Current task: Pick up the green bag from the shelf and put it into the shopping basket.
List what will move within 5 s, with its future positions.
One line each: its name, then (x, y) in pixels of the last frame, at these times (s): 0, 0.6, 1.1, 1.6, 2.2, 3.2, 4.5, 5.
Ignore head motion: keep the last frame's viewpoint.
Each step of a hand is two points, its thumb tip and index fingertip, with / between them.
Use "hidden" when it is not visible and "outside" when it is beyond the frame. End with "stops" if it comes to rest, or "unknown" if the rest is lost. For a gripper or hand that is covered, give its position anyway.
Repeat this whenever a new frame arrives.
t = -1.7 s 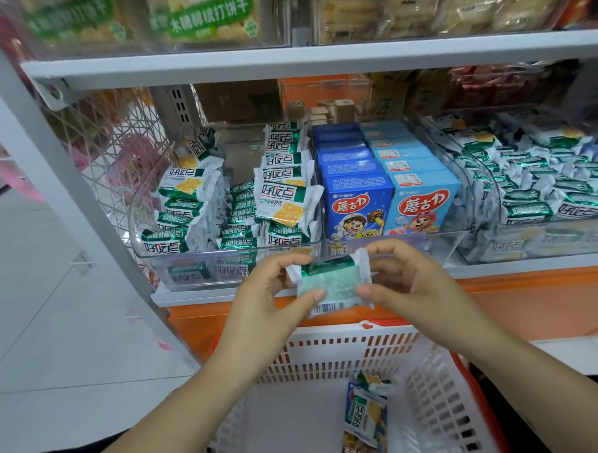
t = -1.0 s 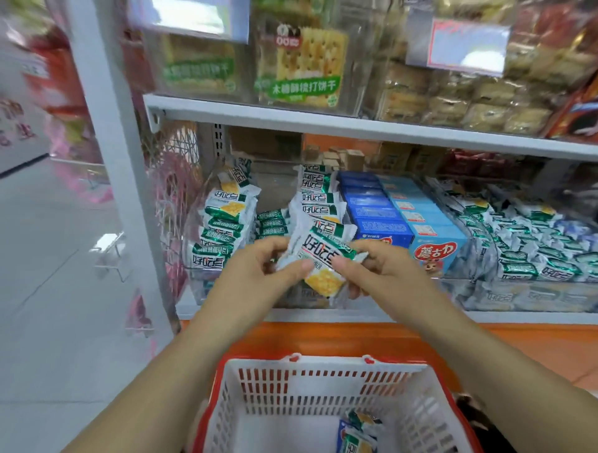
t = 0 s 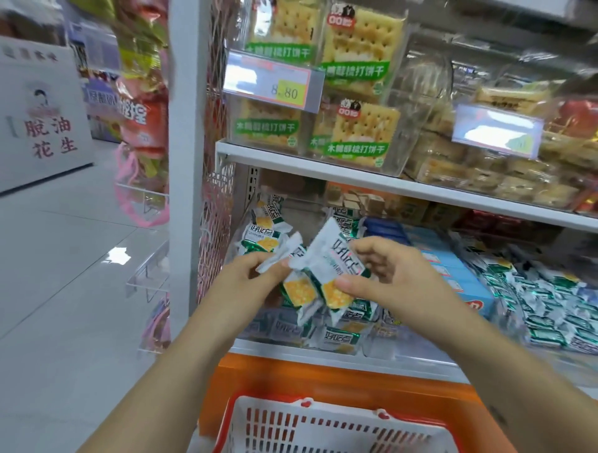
green and white biscuit packet: (333, 268) (317, 285) (319, 232) (306, 208) (299, 230) (295, 243) hidden hidden
green and white biscuit packet: (350, 259) (350, 259) (350, 259) (350, 259) (350, 259) (350, 259) (342, 250) (311, 224)
left hand: (292, 259)/(293, 264) (320, 283)/(314, 258) (285, 238)/(279, 214) (274, 223)/(277, 208) (272, 231)/(272, 214) (272, 231)/(273, 217) (268, 228)/(271, 214) (319, 240)/(321, 224)
right hand: (334, 282)/(341, 256) (312, 299)/(325, 251) (313, 248)/(317, 215) (304, 223)/(304, 201) (302, 244)/(296, 224) (315, 234)/(294, 242) (337, 271)/(327, 227) (300, 253)/(302, 206)

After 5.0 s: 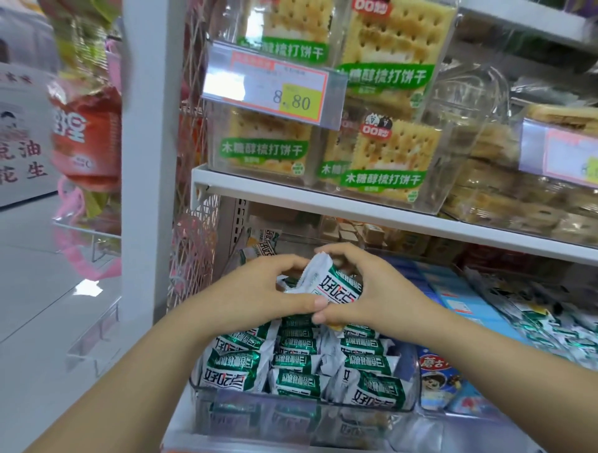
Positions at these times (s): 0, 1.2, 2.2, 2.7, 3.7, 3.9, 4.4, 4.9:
green and white biscuit packet: (332, 288) (300, 264) stops
green and white biscuit packet: (354, 293) (354, 293) (349, 289) (347, 281) (310, 267) (311, 279) (299, 293) (301, 293)
left hand: (335, 301)/(334, 275) (259, 280)/(270, 259) stops
right hand: (308, 318)/(308, 251) (301, 275)/(296, 256) (343, 294)/(348, 264) (344, 278)/(350, 260) (307, 280)/(312, 250) (307, 291)/(309, 254) (298, 289)/(295, 270) (334, 257)/(341, 243)

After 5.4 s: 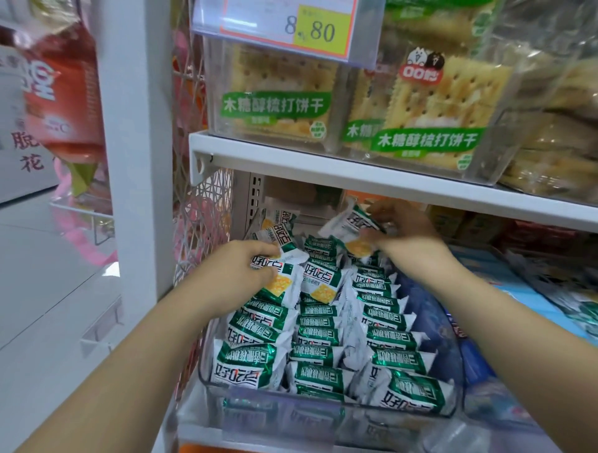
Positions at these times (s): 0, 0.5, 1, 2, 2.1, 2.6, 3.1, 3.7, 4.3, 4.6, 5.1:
green and white biscuit packet: (353, 231) (325, 288) (324, 293) hidden hidden hidden hidden hidden hidden hidden hidden
green and white biscuit packet: (280, 239) (280, 239) (280, 240) (318, 306) (318, 308) (320, 309) (320, 309) (320, 309) hidden hidden hidden
green and white biscuit packet: (277, 277) (277, 277) (277, 277) (277, 277) (277, 277) (278, 273) (267, 241) (276, 236) stops
green and white biscuit packet: (278, 219) (278, 219) (278, 219) (278, 219) (278, 219) (278, 219) (278, 219) (316, 235) (337, 298) (314, 328) (319, 336)
left hand: (276, 262)/(283, 239) (275, 264)/(283, 240) (262, 258)/(270, 227) (279, 278)/(279, 255) (281, 281)/(283, 252) (258, 255)/(271, 225) (254, 242)/(258, 216) (248, 246)/(255, 221) (254, 250)/(262, 230) (270, 263)/(270, 241) (260, 258)/(264, 238)
right hand: (358, 230)/(366, 212) (322, 287)/(321, 271) (287, 241)/(296, 239) (318, 309)/(316, 290) (319, 305)/(317, 290) (280, 269)/(278, 248) (262, 224)/(274, 234) (302, 243)/(325, 217) (338, 318)/(337, 281) (309, 344)/(298, 307) (309, 329)/(309, 306)

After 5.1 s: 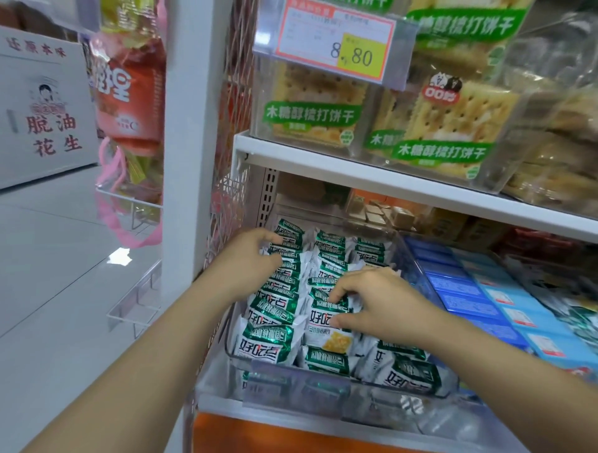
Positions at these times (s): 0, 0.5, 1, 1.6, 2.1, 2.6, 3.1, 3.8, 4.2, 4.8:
green and white biscuit packet: (329, 323) hidden hidden (334, 336) stops
green and white biscuit packet: (264, 341) (268, 341) (361, 377) (484, 440) (491, 452) (511, 452) outside (484, 440) (428, 333) (335, 340)
left hand: (277, 249)/(281, 231) (256, 315)/(262, 293) (362, 353)/(353, 296) (448, 391)/(457, 419) (475, 412)/(482, 432) outside outside/(480, 422) (494, 441)/(447, 384) (391, 320)/(401, 337) (236, 296)/(252, 270)
right hand: (321, 315)/(320, 296) (281, 341)/(279, 315) (389, 367)/(391, 343) (538, 413)/(545, 446) (530, 433)/(507, 437) outside outside/(539, 442) outside/(518, 449) (442, 360)/(448, 313) (331, 339)/(331, 315)

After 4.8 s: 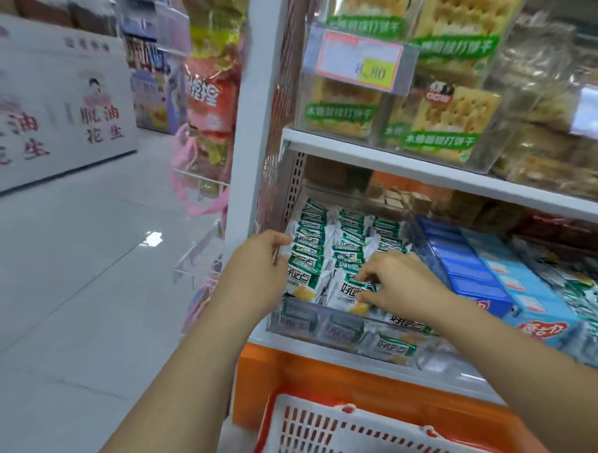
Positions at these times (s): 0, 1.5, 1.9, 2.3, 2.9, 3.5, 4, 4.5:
green and white biscuit packet: (352, 292) (365, 272) (350, 261) (369, 248) (382, 236) (370, 240) (369, 256) (360, 262)
left hand: (280, 248)/(290, 231) (358, 241)/(357, 234) (328, 230)/(335, 229) (343, 245)/(344, 241) (362, 253)/(358, 218) (334, 245)/(341, 236) (348, 239)/(356, 235) (331, 233)/(342, 237)
right hand: (349, 289)/(350, 272) (371, 250)/(366, 228) (348, 266)/(357, 236) (378, 255)/(362, 248) (385, 247)/(377, 226) (384, 230)/(384, 210) (381, 252)/(383, 248) (390, 246)/(370, 257)

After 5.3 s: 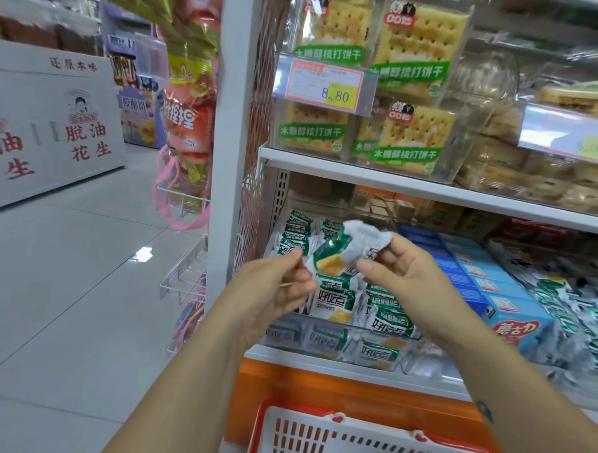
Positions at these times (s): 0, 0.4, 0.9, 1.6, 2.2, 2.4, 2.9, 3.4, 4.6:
green and white biscuit packet: (350, 248) (341, 299) (338, 309) stops
green and white biscuit packet: hidden (288, 277) (288, 277) (288, 277) (287, 275) (288, 262) (302, 246) (306, 246) (321, 244)
left hand: (304, 252)/(316, 264) (272, 249)/(278, 245) (272, 257)/(274, 247) (270, 254)/(270, 246) (269, 252)/(271, 243) (269, 254)/(268, 241) (302, 242)/(307, 231) (297, 240)/(306, 240) (289, 238)/(300, 249)
right hand: (356, 263)/(348, 236) (336, 295)/(335, 268) (337, 329)/(334, 272) (314, 256)/(317, 241) (275, 277)/(286, 260) (281, 263)/(289, 252) (326, 250)/(326, 232) (328, 240)/(327, 248) (356, 240)/(348, 255)

